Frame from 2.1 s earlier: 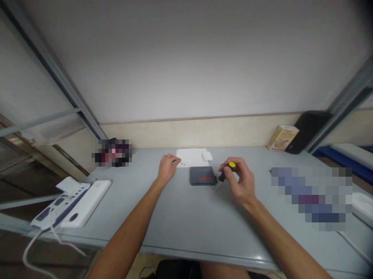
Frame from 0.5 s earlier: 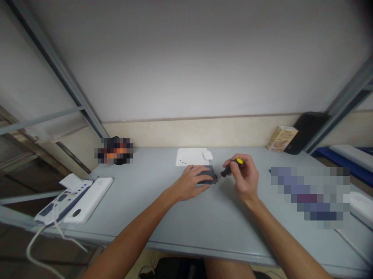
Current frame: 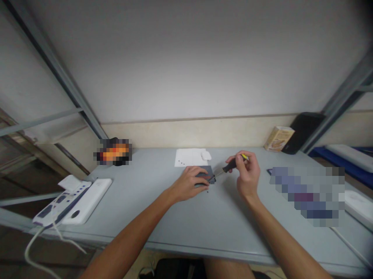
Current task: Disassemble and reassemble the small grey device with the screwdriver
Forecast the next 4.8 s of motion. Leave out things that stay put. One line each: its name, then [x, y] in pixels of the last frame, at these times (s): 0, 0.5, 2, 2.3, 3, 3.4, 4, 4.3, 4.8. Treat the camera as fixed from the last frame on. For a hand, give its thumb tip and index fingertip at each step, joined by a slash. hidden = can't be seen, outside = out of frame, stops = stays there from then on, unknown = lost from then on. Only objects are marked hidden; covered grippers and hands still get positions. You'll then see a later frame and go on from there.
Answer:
black and yellow screwdriver: [227, 167] [225, 171] [222, 172] [229, 168] [227, 187] [239, 184] [251, 170] [233, 157] [212, 157]
grey device cover: [202, 174] [202, 174] [202, 174] [202, 174] [201, 174] [213, 173] [222, 173] stops
left hand: [209, 189]/[209, 187] [210, 192]/[211, 190] [182, 160]/[183, 160] [191, 167]/[195, 163] [199, 184]/[204, 171] [199, 186]/[203, 171] [199, 184]/[203, 174] stops
right hand: [237, 156]/[238, 156] [230, 159]/[231, 159] [226, 160]/[227, 160] [233, 155]/[234, 156] [210, 172]/[215, 173] [221, 170]/[225, 171] [242, 153]/[247, 160] [235, 149]/[244, 145] [209, 155]/[212, 150]

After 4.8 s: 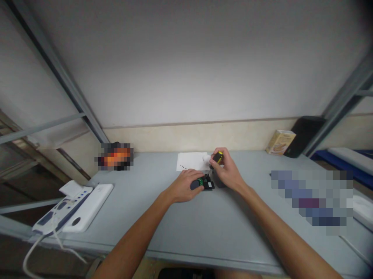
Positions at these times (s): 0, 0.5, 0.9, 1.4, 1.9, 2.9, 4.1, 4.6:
left hand: [203, 188]/[207, 177] [203, 190]/[208, 177] [205, 189]/[208, 177] [206, 189]/[208, 178] [205, 189]/[207, 182] stops
right hand: [211, 160]/[214, 155] [213, 160]/[216, 155] [208, 155]/[207, 156] [214, 155]/[209, 155] [215, 155]/[211, 154] [220, 153]/[215, 153] [216, 154]/[213, 155] [219, 152]/[215, 154]

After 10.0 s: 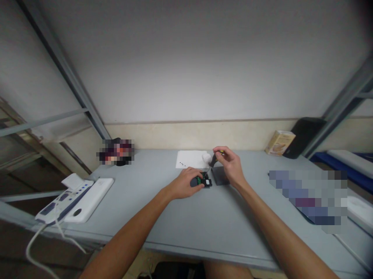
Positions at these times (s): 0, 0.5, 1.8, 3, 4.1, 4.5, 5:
left hand: [204, 186]/[204, 182] [203, 186]/[204, 181] [203, 187]/[204, 182] [203, 187]/[203, 182] [201, 184]/[202, 180] [201, 183]/[201, 180] [198, 180]/[201, 178]

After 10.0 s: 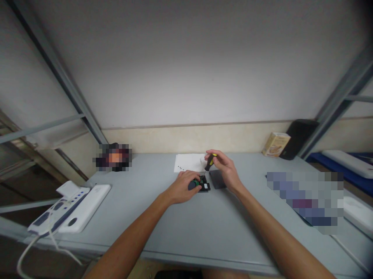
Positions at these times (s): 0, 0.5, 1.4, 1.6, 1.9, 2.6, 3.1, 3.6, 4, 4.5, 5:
left hand: [200, 187]/[201, 183] [200, 187]/[201, 185] [200, 186]/[200, 184] [177, 162]/[177, 160] [130, 157]/[114, 155] [167, 160]/[167, 152] [200, 188]/[203, 179] [201, 190]/[202, 181] stops

